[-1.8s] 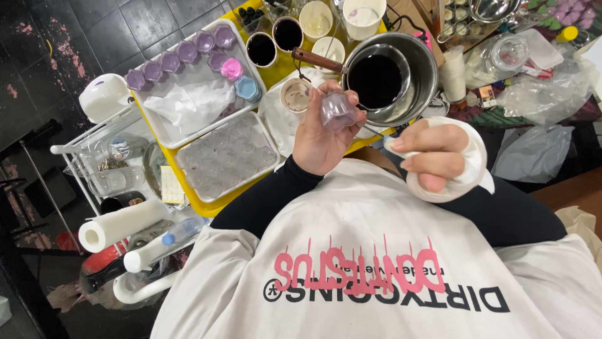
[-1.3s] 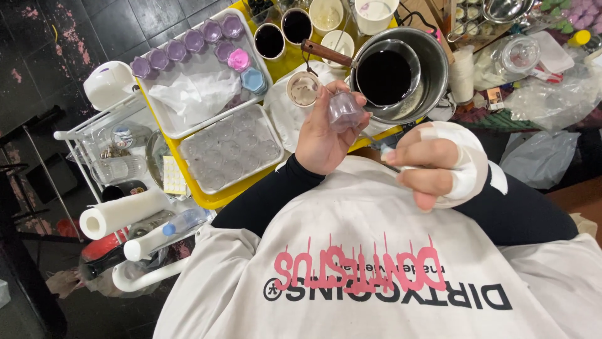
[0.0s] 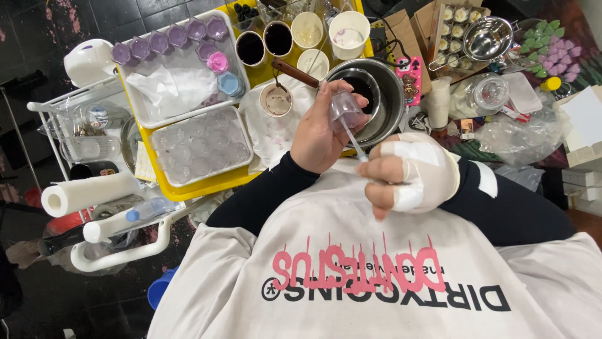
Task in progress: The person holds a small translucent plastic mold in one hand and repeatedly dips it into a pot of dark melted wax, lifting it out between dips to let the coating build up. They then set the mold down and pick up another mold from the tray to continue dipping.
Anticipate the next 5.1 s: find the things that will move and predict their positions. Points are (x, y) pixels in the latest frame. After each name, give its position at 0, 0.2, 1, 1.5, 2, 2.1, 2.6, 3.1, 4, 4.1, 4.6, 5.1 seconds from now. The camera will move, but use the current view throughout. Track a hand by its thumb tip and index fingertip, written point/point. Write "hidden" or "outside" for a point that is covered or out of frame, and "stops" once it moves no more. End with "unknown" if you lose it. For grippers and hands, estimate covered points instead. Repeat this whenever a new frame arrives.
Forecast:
small translucent plastic mold: (346, 110) (345, 111) (345, 106) (343, 104) (338, 101) stops
thin metal spoon with white-wrapped handle: (362, 156) (374, 165) (364, 147) (377, 138) (376, 137) (369, 148) (375, 140) (378, 146) (386, 149) (389, 137) (387, 131) (383, 127)
left hand: (319, 85)/(346, 89) (319, 84)/(344, 89) (318, 81)/(347, 85) (308, 80)/(344, 80) (295, 86)/(329, 87) (295, 86)/(328, 84) stops
right hand: (367, 213)/(373, 192) (383, 226)/(390, 197) (367, 202)/(376, 182) (391, 199)/(389, 166) (390, 183)/(391, 161) (390, 204)/(385, 174) (399, 186)/(392, 161) (403, 194)/(397, 170) (421, 199)/(409, 172) (421, 175)/(409, 153) (426, 167)/(412, 147) (415, 172)/(403, 146)

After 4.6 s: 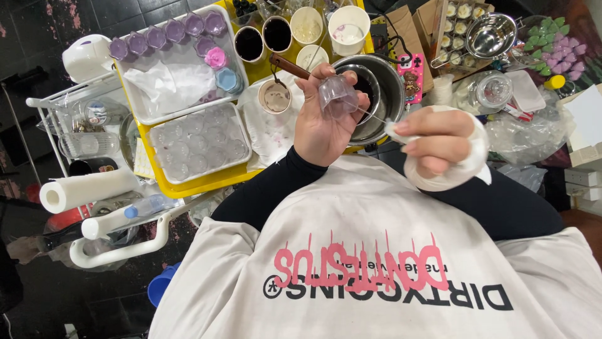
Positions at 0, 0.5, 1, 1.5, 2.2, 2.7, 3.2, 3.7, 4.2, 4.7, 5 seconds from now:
thin metal spoon with white-wrapped handle: (390, 127) (386, 122) (378, 132) (386, 146) (377, 123) (391, 118) (407, 138) (392, 145) (394, 142) (388, 147) (421, 136)
left hand: (297, 80)/(330, 77) (298, 80)/(330, 76) (296, 80)/(330, 77) (298, 81)/(330, 78) (300, 80)/(332, 77) (303, 84)/(336, 82) (298, 82)/(330, 80) (297, 83)/(329, 80) (298, 83)/(329, 81) (302, 82)/(332, 81) (325, 79)/(340, 67)
right hand: (430, 163)/(415, 143) (418, 168)/(406, 142) (401, 173)/(396, 153) (417, 198)/(407, 169) (400, 166)/(395, 143) (428, 152)/(414, 132) (466, 177)/(438, 154) (434, 186)/(417, 163) (437, 180)/(418, 158) (418, 186)/(410, 165) (477, 184)/(453, 153)

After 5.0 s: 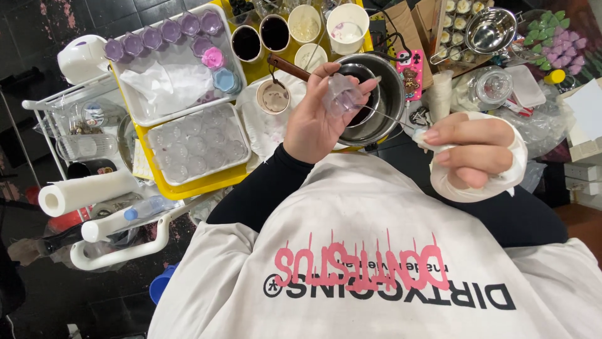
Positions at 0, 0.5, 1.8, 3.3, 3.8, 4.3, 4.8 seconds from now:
thin metal spoon with white-wrapped handle: (419, 135) (367, 147) (373, 143) (385, 144) (375, 137) (373, 137) (378, 142)
left hand: (322, 78)/(337, 66) (322, 76)/(345, 68) (322, 77)/(342, 84) stops
right hand: (475, 183)/(451, 152) (377, 199)/(380, 174) (387, 199)/(386, 168) (409, 199)/(402, 169) (394, 196)/(388, 166) (383, 191)/(389, 165) (396, 192)/(393, 166)

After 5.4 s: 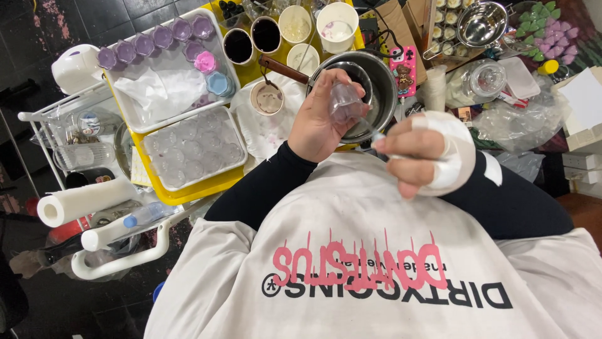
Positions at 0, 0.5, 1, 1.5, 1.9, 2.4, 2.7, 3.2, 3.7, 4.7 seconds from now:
small translucent plastic mold: (344, 103) (343, 102) (345, 104) (350, 102) (335, 90) (299, 111) (296, 114) (300, 115) stops
thin metal spoon with white-wrapped handle: (377, 137) (368, 134) (386, 121) (387, 111) (409, 113) (366, 105) (377, 101) (400, 98) (396, 96) (394, 95)
left hand: (320, 75)/(343, 84) (324, 72)/(342, 82) (327, 75)/(344, 84) (339, 75)/(352, 83) (312, 62)/(332, 69) (270, 86)/(296, 93) (267, 88)/(292, 95) (275, 89)/(298, 97) stops
right hand: (391, 196)/(392, 164) (376, 184)/(383, 160) (425, 140)/(407, 133) (415, 119)/(404, 115) (459, 118)/(432, 115) (375, 113)/(371, 114) (391, 105)/(387, 110) (467, 70)/(429, 97) (447, 71)/(424, 96) (445, 70)/(425, 98)

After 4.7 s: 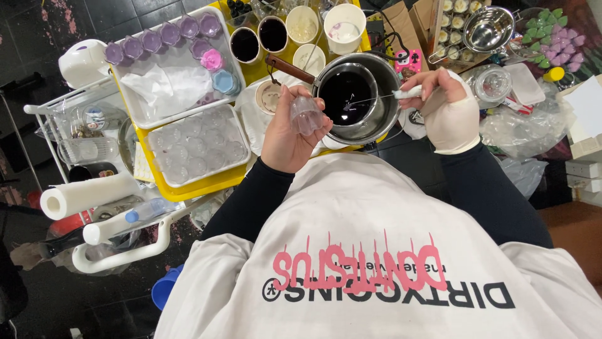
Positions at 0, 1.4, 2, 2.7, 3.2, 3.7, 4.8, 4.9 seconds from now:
small translucent plastic mold: (306, 115) (299, 113) (299, 112) (299, 113) (300, 112) (302, 108) (342, 94) (343, 94)
thin metal spoon with white-wrapped handle: (397, 94) (392, 93) (396, 94) (415, 93) (415, 92) (430, 86) (383, 143) (377, 131)
left hand: (283, 88)/(306, 97) (274, 88)/(297, 95) (276, 87)/(298, 96) (274, 88)/(297, 95) (275, 86)/(297, 95) (282, 95)/(300, 90) (319, 77)/(338, 69) (322, 75)/(341, 69)
right hand: (449, 70)/(428, 98) (429, 73)/(417, 95) (430, 75)/(418, 96) (481, 70)/(453, 98) (458, 66)/(446, 79) (476, 56)/(461, 70) (398, 207)/(402, 173) (385, 194)/(392, 161)

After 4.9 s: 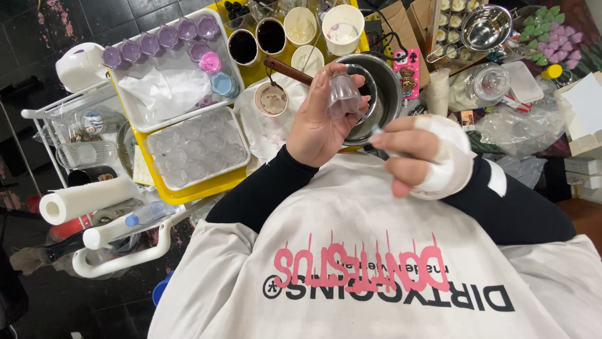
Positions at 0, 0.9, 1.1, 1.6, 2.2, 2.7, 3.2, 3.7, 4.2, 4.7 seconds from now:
thin metal spoon with white-wrapped handle: (376, 133) (385, 128) (381, 148) (379, 148) (374, 148) (382, 131) (375, 135) (370, 148) (380, 151) (387, 149)
left hand: (320, 77)/(340, 70) (315, 80)/(336, 74) (310, 79)/(330, 71) (312, 80)/(332, 73) (318, 81)/(339, 79) (314, 82)/(335, 75) (312, 82)/(328, 74) (308, 85)/(327, 78) stops
right hand: (385, 195)/(392, 163) (404, 177)/(405, 153) (407, 212)/(401, 178) (394, 215)/(399, 180) (383, 215)/(393, 184) (395, 191)/(399, 160) (392, 198)/(394, 165) (380, 210)/(394, 179) (412, 214)/(407, 181) (424, 208)/(414, 173)

